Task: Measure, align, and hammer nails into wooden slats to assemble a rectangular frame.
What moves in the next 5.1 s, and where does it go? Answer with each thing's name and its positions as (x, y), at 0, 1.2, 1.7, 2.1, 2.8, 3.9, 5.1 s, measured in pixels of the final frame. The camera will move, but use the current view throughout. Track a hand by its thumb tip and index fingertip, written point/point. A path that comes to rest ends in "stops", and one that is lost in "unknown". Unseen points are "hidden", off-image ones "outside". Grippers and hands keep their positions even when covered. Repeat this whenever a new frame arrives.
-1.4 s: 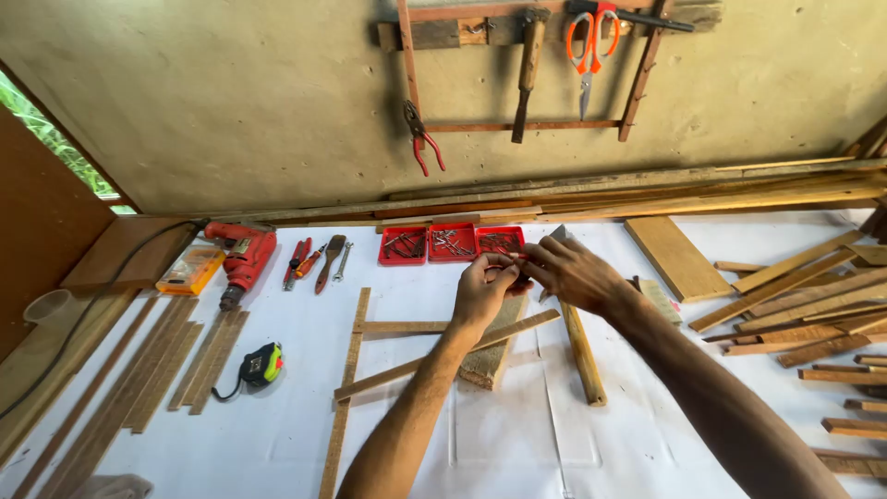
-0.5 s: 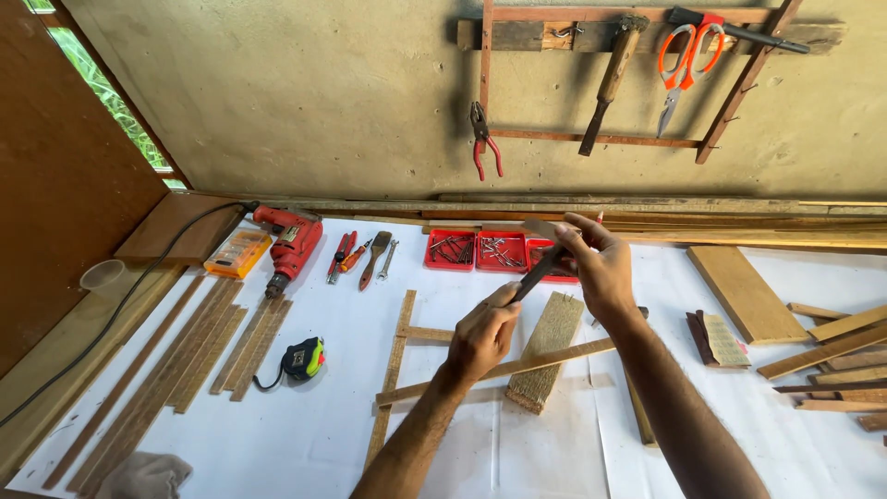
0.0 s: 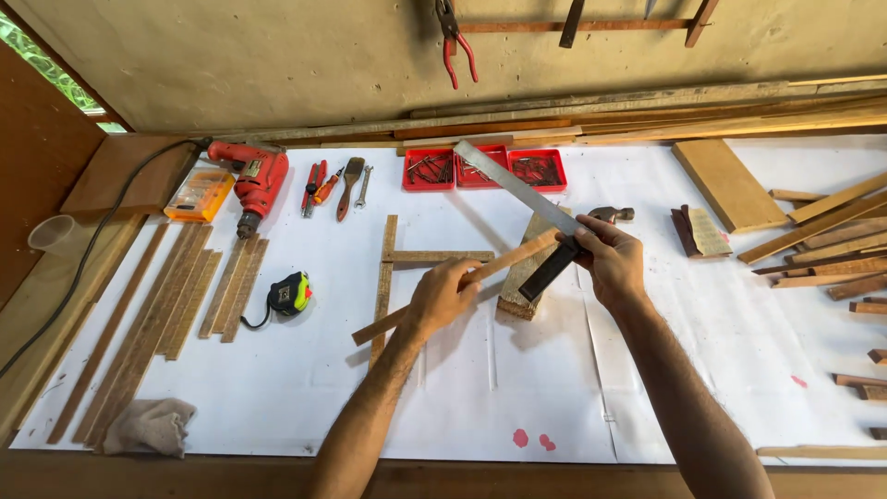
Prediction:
steel try square with black handle: (532, 201) (477, 224) (478, 226) (489, 225) (486, 227) (487, 236) (495, 212)
red pencil: hidden (558, 219) (557, 221) (556, 222) (558, 231) hidden (568, 238)
single thin wooden slat: (457, 286) (458, 293) (454, 277) (456, 281) (453, 286) (443, 306) (464, 271)
left hand: (482, 287)/(480, 272) (522, 280)/(512, 255) (507, 283)/(508, 258) (500, 283)/(509, 258) (509, 286)/(509, 265) (499, 303)/(507, 280) (503, 285)/(516, 262)
right hand: (582, 230)/(577, 217) (539, 244)/(538, 220) (550, 242)/(541, 233) (551, 242)/(539, 233) (549, 253)/(538, 242) (548, 271)/(534, 261) (559, 254)/(547, 246)

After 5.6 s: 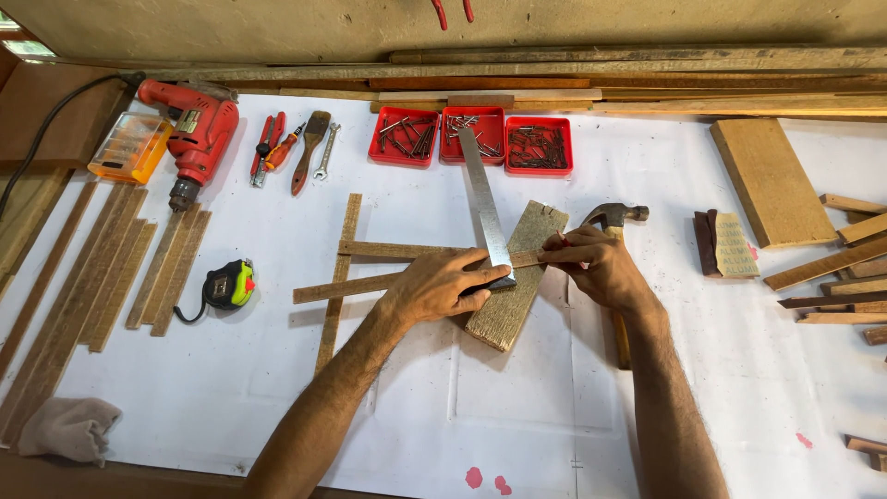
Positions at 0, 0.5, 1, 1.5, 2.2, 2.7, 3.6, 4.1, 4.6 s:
steel try square with black handle: (485, 208) (489, 209) (488, 209) (485, 210) (482, 209) (483, 219) (512, 240) (677, 296) (693, 321)
red pencil: (568, 247) (569, 246) (581, 226) (545, 250) (553, 252) hidden hidden hidden hidden
left hand: (489, 295)/(507, 271) (491, 297)/(508, 273) (492, 295)/(508, 271) (487, 296)/(505, 272) (488, 297)/(505, 272) (489, 297)/(505, 273) (496, 329)/(513, 297) (660, 407)/(709, 392) (683, 421)/(711, 408)
right hand: (553, 263)/(541, 255) (553, 262)/(542, 254) (553, 251)/(554, 212) (530, 249)/(532, 244) (534, 250)/(533, 245) (528, 252)/(522, 245) (534, 262)/(527, 264) (690, 336)/(685, 328) (697, 371)/(707, 365)

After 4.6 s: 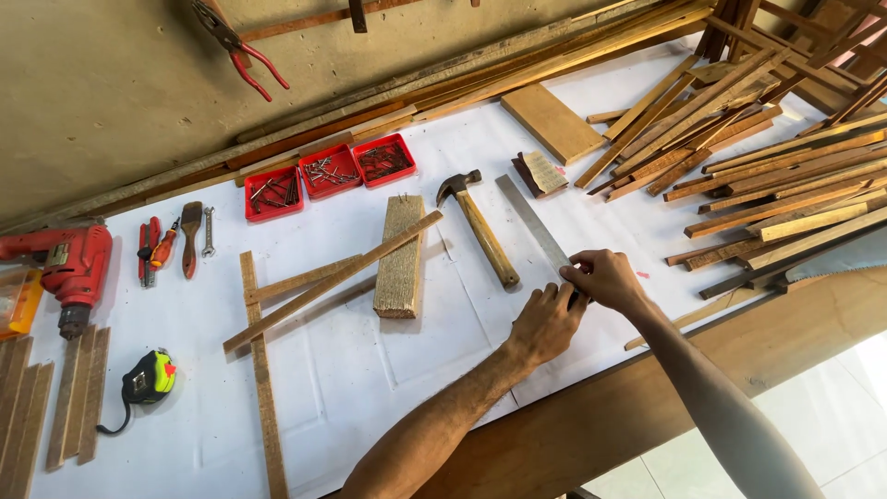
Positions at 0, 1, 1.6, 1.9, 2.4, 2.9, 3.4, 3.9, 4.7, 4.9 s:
single thin wooden slat: (337, 280) (337, 280) (337, 280) (333, 282) (318, 276) (332, 294) stops
T-shaped joined wooden slats: (261, 363) (261, 363) (261, 363) (269, 365) (212, 264) (298, 215) (296, 234) (301, 216) stops
left hand: (570, 310)/(582, 290) (500, 282)/(491, 268) (321, 311)/(305, 291) (311, 310)/(300, 299) (299, 303)/(290, 287) (327, 314)/(311, 287) (392, 263)/(383, 247) (397, 261)/(382, 252) (389, 264)/(382, 250) (387, 265)/(382, 253)
right hand: (562, 271)/(571, 265) (501, 253)/(495, 241) (328, 276)/(319, 264) (325, 274)/(326, 277) (313, 215)/(320, 228) (399, 205)/(398, 207) (390, 225)/(396, 220) (392, 229)/(398, 224) (388, 225)/(394, 224) (388, 223)/(393, 223)

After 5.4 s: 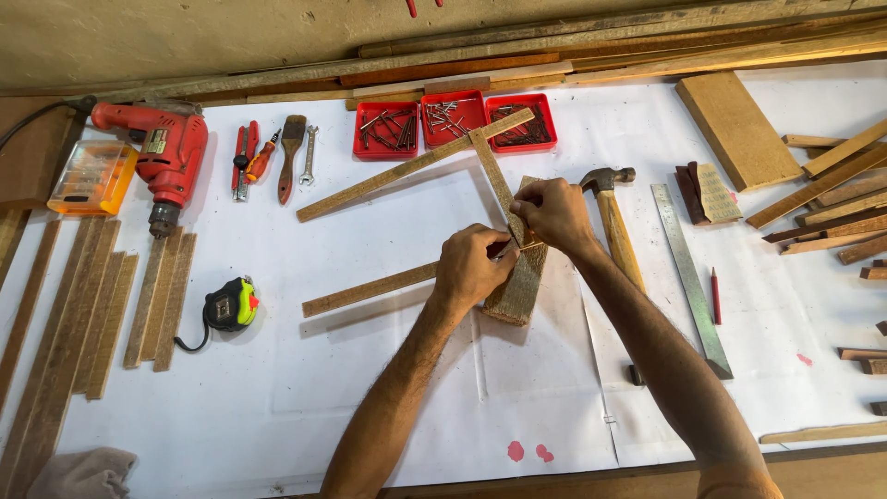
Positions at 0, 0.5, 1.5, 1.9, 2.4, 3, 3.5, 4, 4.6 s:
right hand: (514, 206)/(518, 202) (512, 208)/(515, 204) (513, 208)/(515, 206) (512, 211)/(513, 207) (489, 211)/(512, 191) (506, 200)/(514, 200) stops

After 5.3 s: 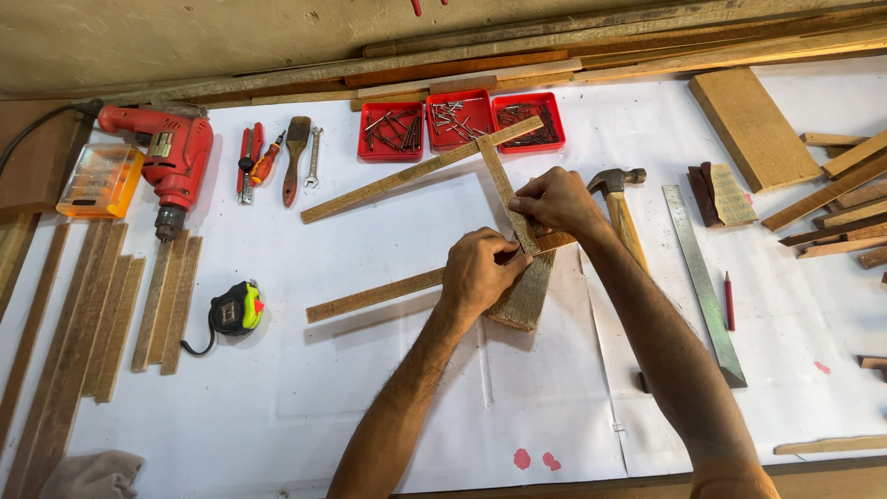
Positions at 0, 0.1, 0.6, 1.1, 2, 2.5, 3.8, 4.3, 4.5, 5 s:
single thin wooden slat: (442, 276) (443, 277) (443, 277) (444, 278) (441, 278) (461, 278) stops
T-shaped joined wooden slats: (424, 168) (423, 171) (422, 171) (419, 178) (417, 181) (423, 187) stops
left hand: (531, 260)/(514, 249) (531, 261)/(514, 250) (532, 261)/(513, 248) (534, 259)/(514, 250) (531, 266)/(518, 253) (507, 270)/(495, 249) (452, 265)/(445, 255) (528, 149)/(530, 144) (528, 134)/(530, 128) (524, 136)/(519, 134)
right hand: (512, 204)/(519, 199) (513, 205)/(519, 201) (514, 204)/(519, 201) (513, 208)/(519, 202) (541, 249)/(535, 244) (526, 243)/(516, 235) (496, 253)/(494, 243) (561, 150)/(561, 144) (549, 141)/(552, 130) (542, 136)/(544, 130)

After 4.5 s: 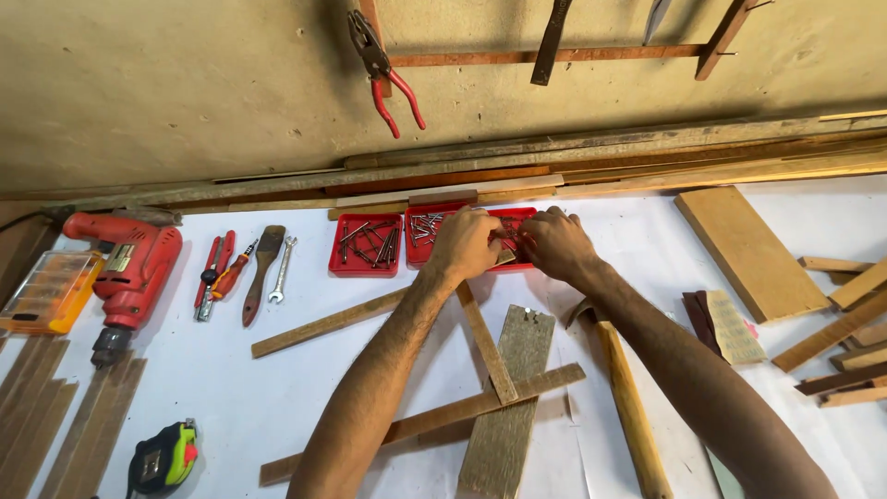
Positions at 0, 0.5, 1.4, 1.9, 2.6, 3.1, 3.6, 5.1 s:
single thin wooden slat: (427, 421) (427, 421) (427, 421) (427, 421) (408, 423) (401, 418) (402, 417) (443, 396)
T-shaped joined wooden slats: (385, 302) (385, 302) (385, 302) (385, 302) (385, 302) (385, 302) (385, 302) (340, 346)
small metal nail: hidden hidden hidden (535, 251) (494, 374) (487, 378) (486, 380) hidden
left hand: (496, 242)/(499, 235) (495, 240)/(491, 238) (507, 235)/(503, 231) (532, 259)/(530, 248) (483, 410)/(483, 373) (484, 402)/(486, 374) (481, 400)/(486, 375) (478, 345)/(484, 328)
right hand: (522, 247)/(525, 236) (516, 239)/(518, 233) (519, 237)/(527, 233) (538, 256)/(538, 247) (504, 382)/(499, 368) (498, 381)/(495, 371) (500, 382)/(491, 374) (517, 349)/(517, 339)

